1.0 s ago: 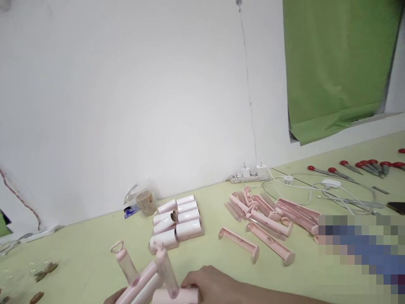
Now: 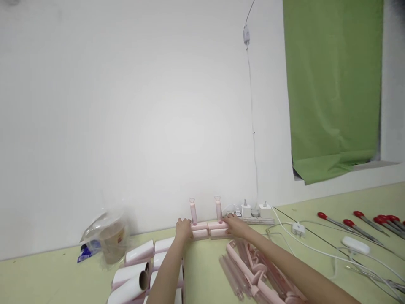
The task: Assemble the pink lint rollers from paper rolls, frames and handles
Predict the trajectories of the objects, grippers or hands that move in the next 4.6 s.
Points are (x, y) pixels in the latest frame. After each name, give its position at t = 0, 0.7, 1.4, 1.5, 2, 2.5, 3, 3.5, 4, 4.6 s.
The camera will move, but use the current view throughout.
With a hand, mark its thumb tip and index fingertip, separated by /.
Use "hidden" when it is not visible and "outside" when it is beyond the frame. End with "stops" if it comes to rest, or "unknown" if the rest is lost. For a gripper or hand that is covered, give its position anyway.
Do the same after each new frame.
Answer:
left hand: (194, 228)/(192, 223) outside outside/(227, 303) outside/(229, 295) outside/(184, 293) outside outside outside outside outside/(217, 289)
right hand: (223, 228)/(221, 223) outside outside outside outside outside outside outside outside outside

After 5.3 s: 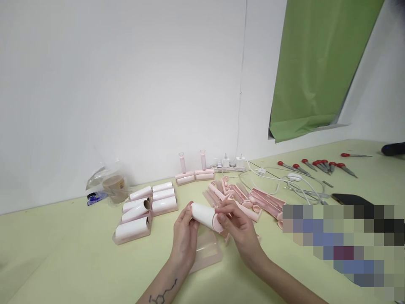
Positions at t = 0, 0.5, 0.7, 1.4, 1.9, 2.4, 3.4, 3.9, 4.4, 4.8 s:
white paper roll: (206, 217) (183, 215) (170, 202) (197, 218) (181, 232) (173, 250) (195, 255) (195, 263) stops
translucent roller cover: (206, 253) (206, 253) (206, 253) (206, 253) (206, 253) (206, 253) (198, 262) (199, 268) (194, 267) (194, 267)
pink roller frame: hidden hidden (210, 229) (206, 216) (192, 241) (181, 262) (195, 242) (197, 250) (198, 246) (198, 247)
translucent pink handle: hidden hidden hidden hidden hidden hidden hidden hidden (204, 198) (195, 226)
round pink end cap: (218, 222) (184, 229) (176, 214) (207, 234) hidden hidden hidden hidden hidden hidden
left hand: (193, 205)/(194, 202) (183, 194)/(188, 198) (173, 186)/(174, 187) (196, 200)/(193, 198) (200, 243)/(192, 205) (185, 272)/(190, 235) (190, 268)/(189, 241) (189, 270)/(189, 241) (187, 268)/(185, 236) (188, 268)/(186, 241)
right hand: (220, 214)/(218, 214) (190, 213)/(184, 206) (203, 218)/(211, 220) (206, 203)/(204, 208) (201, 219)/(199, 216) (204, 245)/(202, 247) (207, 245)/(191, 238) (207, 255)/(190, 251) (199, 196)/(200, 191) (197, 227)/(197, 227)

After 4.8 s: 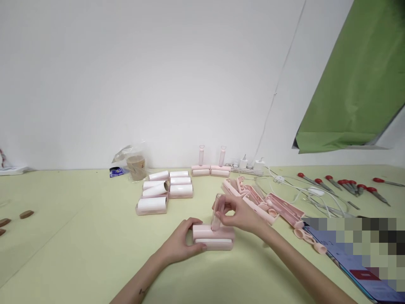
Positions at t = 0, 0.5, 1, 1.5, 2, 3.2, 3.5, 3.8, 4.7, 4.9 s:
translucent roller cover: (213, 247) (214, 248) (217, 247) (217, 247) (215, 249) (217, 248) (216, 248) (216, 248) (214, 255) (207, 247)
pink roller frame: (213, 232) (213, 234) (219, 232) (222, 233) (221, 236) (222, 235) (223, 235) (220, 235) (217, 239) (209, 232)
translucent pink handle: (218, 212) (216, 217) (216, 214) (216, 215) (216, 220) hidden hidden (216, 218) (219, 222) (211, 215)
left hand: (203, 247)/(201, 224) (204, 249)/(203, 226) (230, 217)/(221, 187) (233, 207)/(227, 213) (226, 216)/(219, 220) (224, 220)/(223, 216) (226, 223)/(225, 213) (235, 224)/(223, 208) (221, 210)/(225, 224) (214, 191)/(221, 192)
right hand: (217, 214)/(218, 214) (221, 226)/(217, 221) (252, 189)/(251, 194) (273, 200)/(268, 198) (218, 204)/(211, 202) (210, 195)/(202, 210) (209, 200)/(200, 212) (210, 201)/(199, 199) (222, 237)/(215, 206) (220, 259)/(211, 225)

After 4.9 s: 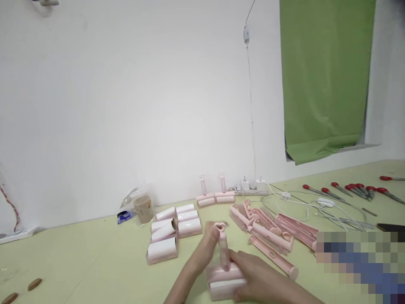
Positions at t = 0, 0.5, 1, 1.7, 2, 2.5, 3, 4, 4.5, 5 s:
white paper roll: (227, 287) (209, 210) (205, 204) (208, 202) stops
translucent roller cover: (227, 294) (209, 213) (205, 206) (208, 205) stops
pink roller frame: (225, 273) (208, 203) (204, 199) (207, 197) stops
translucent pink handle: (223, 251) (207, 192) (204, 187) stops
pink heart-loop handle cap: (220, 228) (207, 183) (203, 178) stops
white paper roll: (162, 248) (162, 248) (162, 248) (193, 264) (231, 257) (243, 244) (250, 230) (244, 261) (228, 232) (231, 230)
translucent roller cover: (163, 257) (163, 257) (163, 257) (192, 274) (227, 251) (214, 231) (231, 252) stops
white paper roll: (163, 231) (163, 231) (163, 231) (172, 251) outside outside outside outside hidden hidden
round pink end cap: hidden hidden hidden hidden hidden (234, 250) (238, 228) (227, 238) hidden hidden
round pink end cap: hidden hidden hidden hidden hidden hidden (243, 241) (238, 276) (241, 238) hidden
right hand: outside/(227, 263) (208, 205)/(208, 200) (202, 201)/(201, 193) (196, 273)/(193, 241) (232, 241)/(221, 246) (240, 233)/(235, 234) (243, 224)/(237, 222) (232, 243)/(224, 259) (241, 227)/(233, 222) (241, 232)/(233, 220)

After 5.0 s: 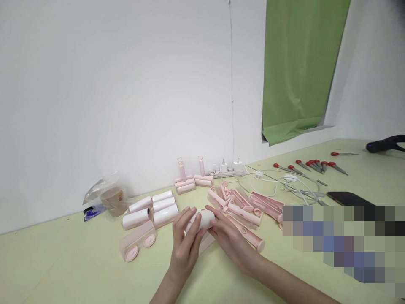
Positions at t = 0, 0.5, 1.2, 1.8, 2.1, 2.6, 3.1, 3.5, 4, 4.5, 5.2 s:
white paper roll: (202, 220) (200, 218) (168, 215) (181, 222) (194, 227) (198, 228) (189, 233) (191, 237) (201, 243) (195, 236) (200, 237)
pink roller frame: (217, 198) (217, 198) (218, 199) (214, 186) (212, 216) (214, 220) (205, 232) (203, 244) (212, 249) (209, 236) (200, 225)
round pink end cap: hidden hidden hidden (197, 220) (210, 237) hidden hidden hidden hidden hidden hidden
left hand: (199, 232)/(203, 218) (190, 221)/(190, 201) (170, 208)/(173, 206) (195, 220)/(184, 205) (211, 244)/(186, 204) (211, 241)/(186, 204) (210, 227)/(190, 203) (208, 253)/(201, 219) (209, 269)/(213, 229) (206, 248)/(207, 213) (199, 254)/(188, 220)
right hand: (214, 218)/(207, 206) (210, 222)/(208, 207) (209, 189)/(207, 186) (208, 183)/(207, 186) (209, 209)/(208, 218) (213, 212)/(210, 217) (205, 225)/(203, 219) (212, 235)/(204, 221) (220, 237)/(220, 242) (215, 244)/(204, 216) (195, 228)/(187, 223)

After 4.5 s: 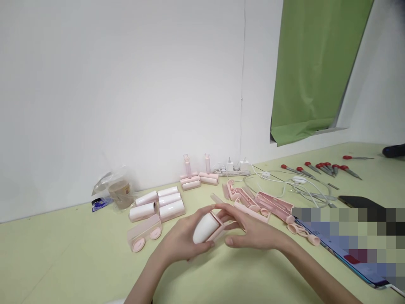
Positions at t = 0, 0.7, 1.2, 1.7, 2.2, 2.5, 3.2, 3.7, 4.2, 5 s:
white paper roll: (205, 229) (208, 231) (208, 243) (210, 243) (209, 243) (211, 243) (210, 253) (209, 262) stops
translucent roller cover: hidden (212, 243) (209, 248) (211, 248) (210, 247) (212, 247) (211, 258) (210, 267) stops
pink roller frame: (216, 231) (206, 220) (204, 232) (208, 231) (207, 232) (208, 233) (214, 247) (210, 249) (214, 248) (216, 249)
translucent pink handle: (218, 200) (218, 200) (218, 200) (209, 193) (203, 215) (203, 217) (209, 225) (205, 230) stops
left hand: (213, 242)/(214, 209) (205, 248)/(194, 215) (200, 248)/(194, 218) (200, 251)/(200, 225) (200, 249)/(200, 228) (204, 254)/(200, 230) (218, 257)/(209, 250) (215, 225)/(196, 196) (218, 216)/(212, 230) (218, 216)/(211, 232)
right hand: (223, 239)/(211, 211) (202, 223)/(193, 218) (200, 235)/(194, 230) (203, 190)/(203, 188) (204, 211)/(205, 206) (200, 216)/(205, 209) (202, 224)/(213, 219) (241, 198)/(242, 201) (226, 200)/(227, 197) (252, 212)/(252, 216)

